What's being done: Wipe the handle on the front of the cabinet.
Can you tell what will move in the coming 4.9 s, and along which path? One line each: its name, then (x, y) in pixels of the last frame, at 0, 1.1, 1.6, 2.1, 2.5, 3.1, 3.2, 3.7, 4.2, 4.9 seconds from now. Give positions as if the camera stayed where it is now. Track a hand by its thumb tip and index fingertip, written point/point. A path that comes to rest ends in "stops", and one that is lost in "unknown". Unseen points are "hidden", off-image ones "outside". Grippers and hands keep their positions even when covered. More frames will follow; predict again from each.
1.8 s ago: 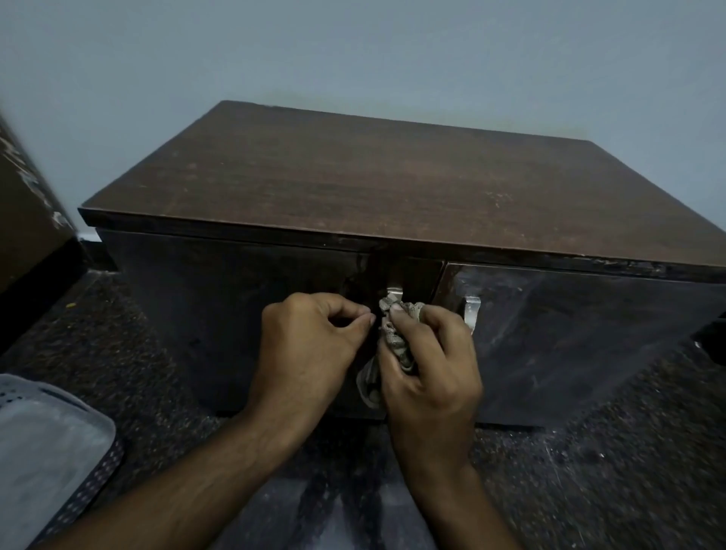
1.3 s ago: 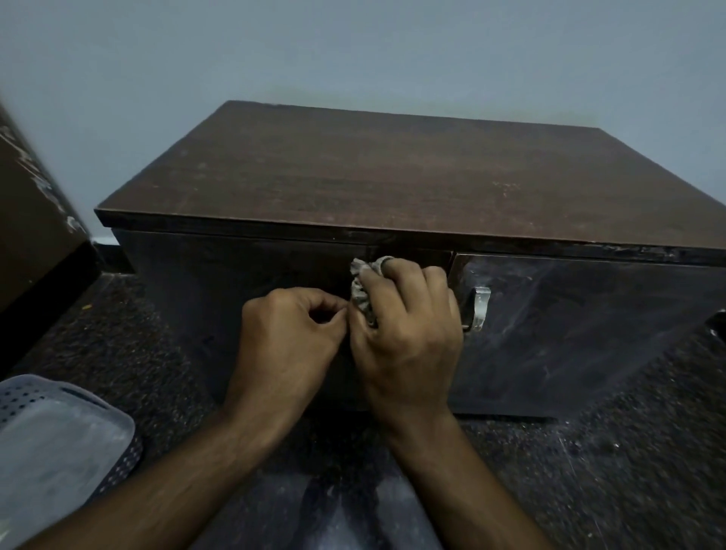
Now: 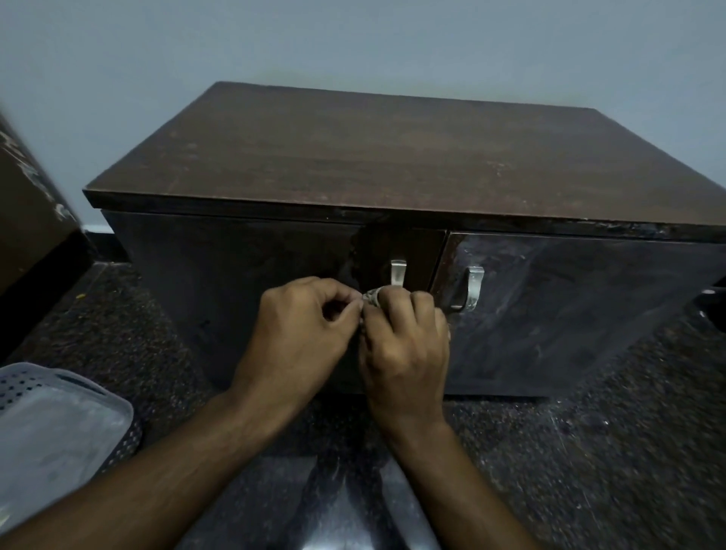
green and white checked rag: (372, 299) (407, 327) (392, 343) (391, 326) (395, 321) (388, 340) (388, 351) (408, 355) (381, 373) (365, 411)
left hand: (360, 301)/(365, 297) (393, 300)/(392, 288) (396, 295)/(393, 290) (394, 294)/(393, 291) (395, 294)/(390, 281) (394, 294)/(390, 284) (393, 296)/(389, 287) (392, 295)/(387, 289) (378, 299)/(386, 293) (369, 298)/(373, 292)
right hand: (371, 304)/(375, 306) (434, 281)/(436, 276) (410, 293)/(403, 276) (410, 295)/(412, 276) (420, 289)/(411, 278) (395, 307)/(404, 299) (398, 316)/(408, 325) (428, 306)/(431, 289) (395, 298)/(399, 271) (376, 319)/(382, 299)

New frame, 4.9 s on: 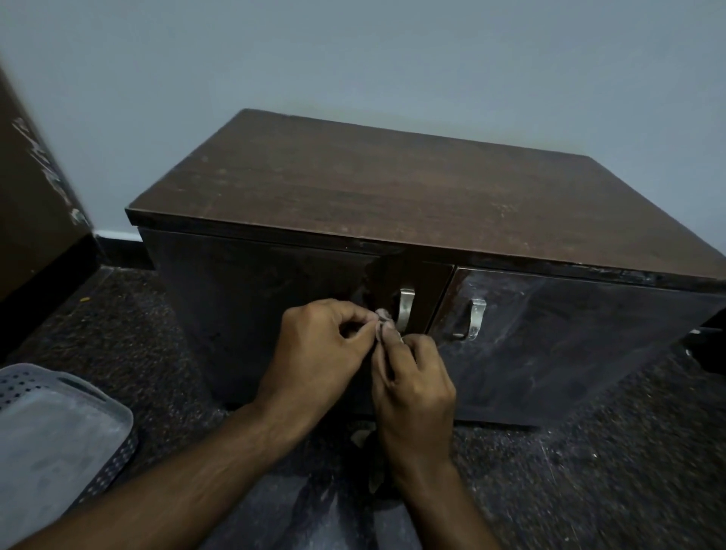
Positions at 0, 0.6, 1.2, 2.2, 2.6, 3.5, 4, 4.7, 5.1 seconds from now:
green and white checked rag: (369, 431) (384, 309) (377, 406) (378, 415) (378, 425) (447, 400) (452, 380) (429, 419) (448, 399)
left hand: (379, 323)/(383, 317) (357, 316)/(361, 309) (385, 327)/(392, 313) (403, 323)/(402, 317) (404, 324)/(402, 317) (447, 335)/(450, 331) (456, 308)/(455, 302) (453, 318)/(454, 314) (453, 316)/(456, 311)
right hand: (383, 343)/(389, 323) (386, 311)/(384, 329) (399, 346)/(405, 352) (403, 346)/(405, 343) (401, 350)/(402, 349) (486, 337)/(497, 329) (478, 320)/(482, 314) (458, 356)/(463, 352) (482, 340)/(486, 329)

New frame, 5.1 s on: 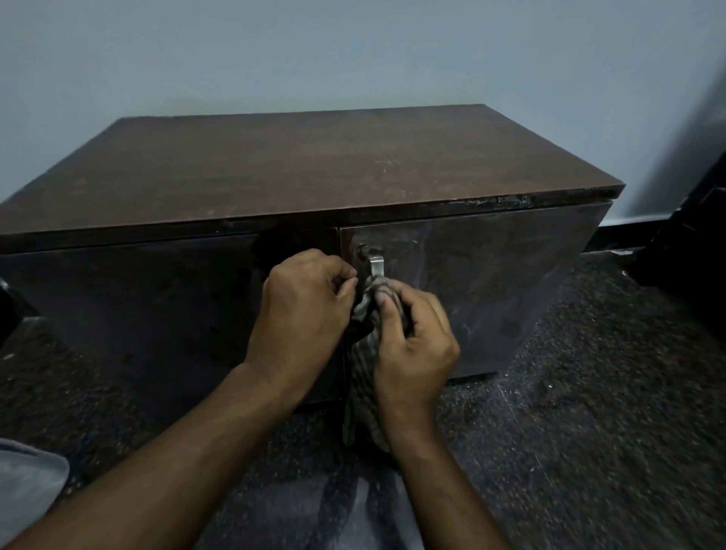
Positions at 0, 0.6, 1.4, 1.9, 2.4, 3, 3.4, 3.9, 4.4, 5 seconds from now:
green and white checked rag: (364, 361) (353, 272) (358, 250) (390, 320) (393, 327) (372, 358) (384, 365) (375, 354) (359, 298) (352, 360)
left hand: (353, 279)/(355, 273) (344, 264)/(349, 257) (343, 266)/(349, 254) (356, 267)/(359, 257) (375, 278)/(375, 264) (360, 283)/(358, 274) (359, 290)/(360, 281) (349, 288)/(350, 280) (331, 292)/(333, 281) (339, 305)/(341, 296)
right hand: (387, 296)/(388, 285) (366, 261)/(366, 261) (377, 235)/(379, 230) (434, 230)/(435, 235) (421, 233)/(431, 234) (395, 301)/(400, 303) (388, 287)/(398, 293) (393, 299)/(398, 296) (362, 304)/(359, 309) (370, 316)/(372, 308)

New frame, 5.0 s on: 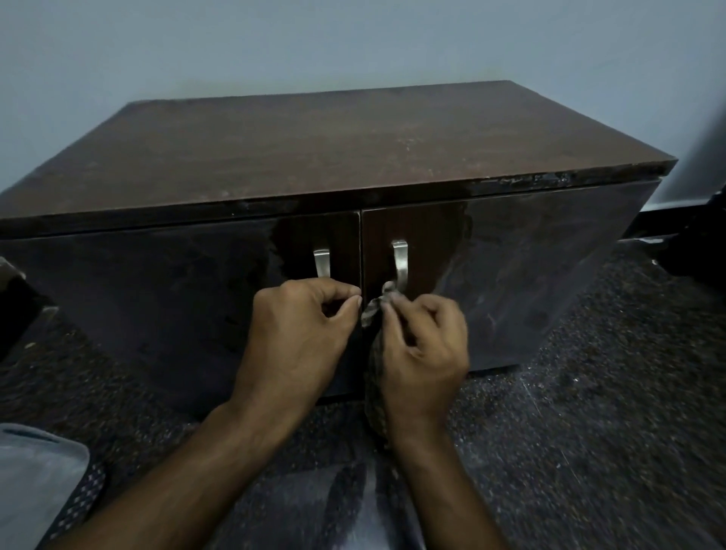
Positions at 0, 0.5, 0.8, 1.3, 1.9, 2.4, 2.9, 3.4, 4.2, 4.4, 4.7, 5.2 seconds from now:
green and white checked rag: (374, 352) (381, 314) (388, 277) (399, 349) (384, 347) (430, 415) (384, 354) (381, 343) (424, 415) (422, 414) (380, 349) (398, 357)
left hand: (362, 293)/(363, 283) (365, 296)/(368, 285) (377, 292)/(378, 275) (391, 283)/(387, 268) (382, 289)/(382, 276) (372, 301)/(372, 304) (376, 317)/(376, 307) (374, 317)/(375, 301) (369, 319)/(376, 307) (367, 306)/(370, 288) (372, 309)/(374, 287) (372, 293)/(377, 274)
right hand: (392, 305)/(395, 297) (405, 297)/(413, 283) (402, 283)/(409, 273) (416, 275)/(397, 270) (402, 307)/(402, 297) (381, 307)/(376, 315) (419, 308)/(417, 307) (397, 324)/(397, 326) (361, 308)/(362, 319) (363, 301)/(363, 305) (407, 324)/(409, 313) (428, 274)/(431, 262)

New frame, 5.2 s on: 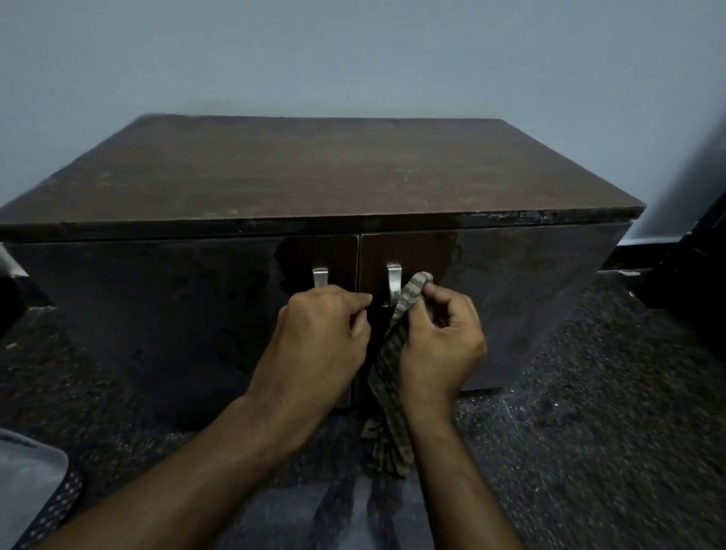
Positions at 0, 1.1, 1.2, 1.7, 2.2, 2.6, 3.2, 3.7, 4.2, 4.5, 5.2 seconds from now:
green and white checked rag: (388, 374) (299, 345) (298, 342) (299, 351) (344, 346) (345, 356) (326, 365) (317, 371) (313, 368) (302, 366) (43, 449)
left hand: (366, 312)/(372, 294) (268, 260)/(269, 243) (263, 261)/(263, 243) (298, 273)/(298, 255) (321, 286)/(321, 270) (322, 291)/(325, 276) (315, 284)/(316, 275) (317, 290)/(317, 287) (305, 403)/(301, 382) (301, 420)/(308, 415) outside/(10, 451)
right hand: (419, 296)/(423, 286) (312, 247)/(310, 230) (320, 245)/(318, 228) (317, 244)/(315, 236) (383, 262)/(383, 265) (369, 273)/(368, 275) (348, 283)/(348, 285) (339, 299)/(338, 292) (320, 290)/(326, 281) (302, 290)/(306, 280) (109, 409)/(49, 454)

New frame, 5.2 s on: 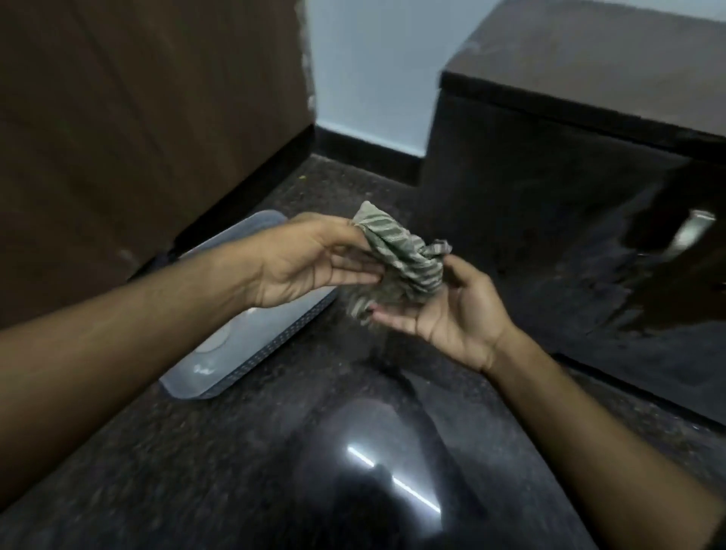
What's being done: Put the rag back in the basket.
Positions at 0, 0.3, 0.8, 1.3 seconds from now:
green and white checked rag: (397, 261) (278, 257) (269, 295) (268, 283)
left hand: (372, 252)/(385, 252) (245, 259)/(252, 262) (260, 309)/(246, 295) (265, 292)/(242, 271)
right hand: (434, 255)/(384, 265) (296, 251)/(279, 248) (274, 292)/(278, 276) (279, 284)/(279, 270)

